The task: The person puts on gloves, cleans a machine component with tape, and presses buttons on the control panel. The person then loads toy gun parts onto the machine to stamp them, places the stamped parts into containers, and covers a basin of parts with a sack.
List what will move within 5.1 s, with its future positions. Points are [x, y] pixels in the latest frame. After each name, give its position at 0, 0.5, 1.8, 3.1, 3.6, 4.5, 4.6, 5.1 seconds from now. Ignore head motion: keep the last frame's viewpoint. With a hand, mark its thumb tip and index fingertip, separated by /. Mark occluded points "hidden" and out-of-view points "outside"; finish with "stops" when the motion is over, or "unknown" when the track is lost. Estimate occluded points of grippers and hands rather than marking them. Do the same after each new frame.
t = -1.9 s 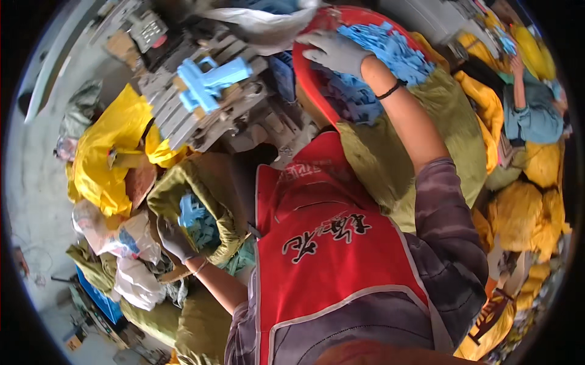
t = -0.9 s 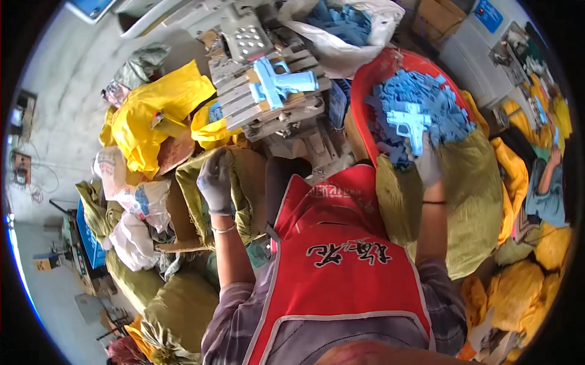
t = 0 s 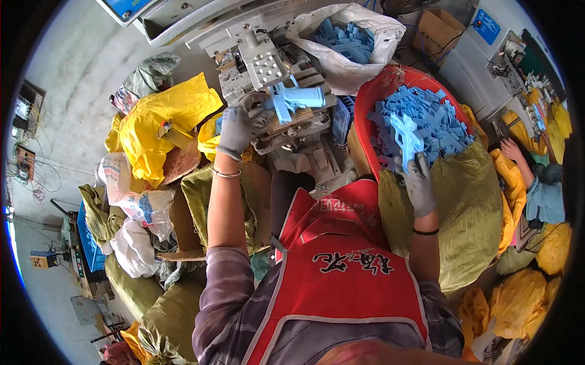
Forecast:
light blue toy gun shell: [291, 99] [198, 172] hidden hidden hidden hidden hidden hidden
light blue toy gun shell: [407, 139] [286, 100] [290, 99] [290, 99] [205, 172] hidden hidden hidden
light blue toy gun shell: hidden hidden [393, 147] [375, 107] [288, 103] stops
light blue toy gun shell: hidden hidden hidden hidden hidden [407, 148] [402, 144] [334, 174]
left hand: [271, 113]/[265, 98] [196, 194]/[188, 188] [327, 186]/[316, 160] [269, 116]/[264, 101] [200, 192]/[194, 187] [250, 184]/[249, 176] [270, 182]/[270, 173] [316, 179]/[319, 169]
right hand: [408, 165]/[406, 150] [314, 109]/[298, 93] [405, 134]/[391, 137] [386, 132]/[380, 117] [316, 112]/[298, 94] [410, 158]/[411, 150] [410, 152]/[412, 141] [365, 177]/[373, 157]

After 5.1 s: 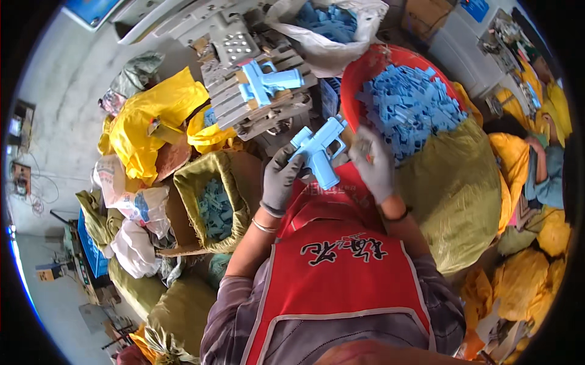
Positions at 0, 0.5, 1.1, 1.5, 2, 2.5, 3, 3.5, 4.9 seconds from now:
light blue toy gun shell: [267, 82] [267, 82] [252, 80] [189, 158] [202, 163] hidden hidden hidden hidden
light blue toy gun shell: [318, 150] [360, 125] [335, 78] [261, 81] [263, 83] stops
light blue toy gun shell: hidden hidden hidden hidden hidden hidden hidden [374, 126] [375, 111]
left hand: [300, 156]/[302, 145] [269, 134]/[264, 120] [241, 102]/[229, 90] [188, 177]/[182, 174] [198, 183]/[193, 179] [197, 188]/[195, 186] [231, 175]/[228, 169] [327, 161]/[330, 152] [254, 105]/[247, 86]
right hand: [352, 150]/[358, 129] [367, 155]/[366, 142] [352, 103]/[352, 83] [294, 88]/[276, 74] [293, 90]/[270, 74] [385, 134]/[385, 133] [368, 136]/[366, 123] [396, 138]/[396, 118] [383, 131]/[371, 123]

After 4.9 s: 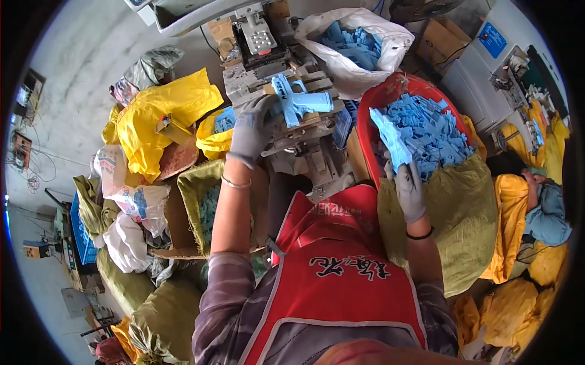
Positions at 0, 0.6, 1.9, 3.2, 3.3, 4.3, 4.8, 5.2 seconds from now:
light blue toy gun shell: [297, 100] [201, 150] hidden hidden hidden hidden hidden hidden
light blue toy gun shell: [392, 140] [295, 100] [252, 118] [280, 90] [262, 94] [206, 179] hidden hidden
light blue toy gun shell: hidden hidden hidden [376, 108] [348, 101] [294, 109] stops
left hand: [279, 118]/[275, 98] [198, 171]/[193, 164] [234, 174]/[233, 168] [262, 115]/[255, 100] [246, 118]/[238, 106] [202, 198]/[199, 194] [214, 195]/[211, 192] [256, 189]/[255, 184]
right hand: [403, 163]/[392, 153] [324, 111]/[307, 92] [400, 148]/[396, 145] [384, 134]/[387, 112] [364, 126]/[365, 101] [319, 115]/[302, 95] [408, 161]/[407, 151] [436, 128]/[444, 122]

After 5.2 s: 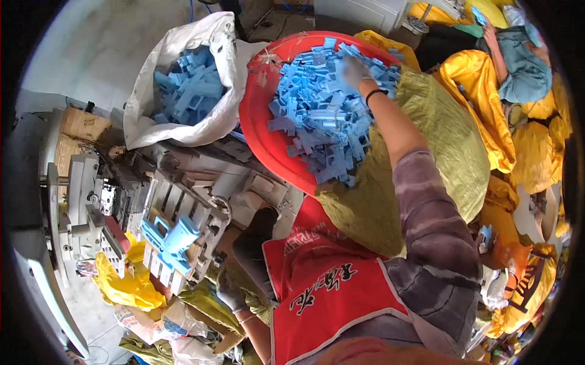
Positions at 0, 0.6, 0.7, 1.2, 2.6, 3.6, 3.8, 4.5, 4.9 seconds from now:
light blue toy gun shell: [171, 243] [171, 243] [171, 243] [171, 243] [171, 243] [197, 319] [219, 315] hidden hidden
light blue toy gun shell: hidden hidden hidden [341, 128] [257, 174] [172, 238] [165, 239] stops
large olive green woven sack: [416, 160] [416, 160] [416, 160] [416, 160] [416, 160] [416, 160] [416, 160] [416, 160] [404, 164]
left hand: [227, 275]/[224, 270] [234, 277]/[231, 272] [233, 279]/[230, 275] [192, 295]/[186, 290] [177, 252]/[158, 241] [213, 324]/[207, 325] [229, 321]/[224, 322] [251, 269]/[248, 261] [286, 256]/[284, 248]
right hand: [340, 71]/[344, 56] [329, 122]/[333, 107] [328, 130]/[331, 114] [341, 113]/[332, 102] [310, 167]/[299, 147] [196, 211]/[171, 203] [219, 212]/[192, 199] [427, 187]/[435, 171] [465, 203]/[476, 203]

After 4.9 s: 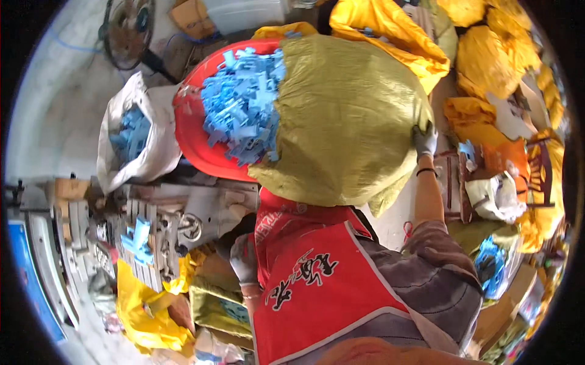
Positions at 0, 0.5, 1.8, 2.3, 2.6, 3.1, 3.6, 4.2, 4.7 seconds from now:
large olive green woven sack: [346, 123] [339, 125] [330, 142] [338, 131] [370, 123] [313, 117] [284, 112] [195, 47] [245, 16]
left hand: [248, 242]/[245, 236] [250, 254]/[247, 247] [268, 157]/[257, 140] [280, 169]/[273, 161] [230, 169]/[237, 161] [180, 130]/[183, 122] [112, 77]/[116, 75] unknown
right hand: [415, 126]/[430, 121] [424, 137]/[420, 139] [393, 151]/[396, 134] [460, 169]/[460, 165] [429, 16]/[424, 15] [176, 182]/[170, 177] [290, 110]/[289, 73] unknown

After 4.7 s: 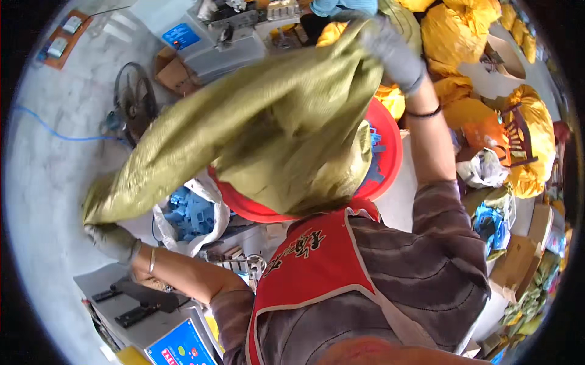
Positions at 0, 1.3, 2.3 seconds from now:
large olive green woven sack: [270, 123] [327, 112] [318, 124]
left hand: [88, 226]/[90, 218] [263, 170]/[238, 138] [277, 161]/[261, 143]
right hand: [355, 37]/[344, 28] [401, 91]/[382, 82] [414, 98]/[400, 91]

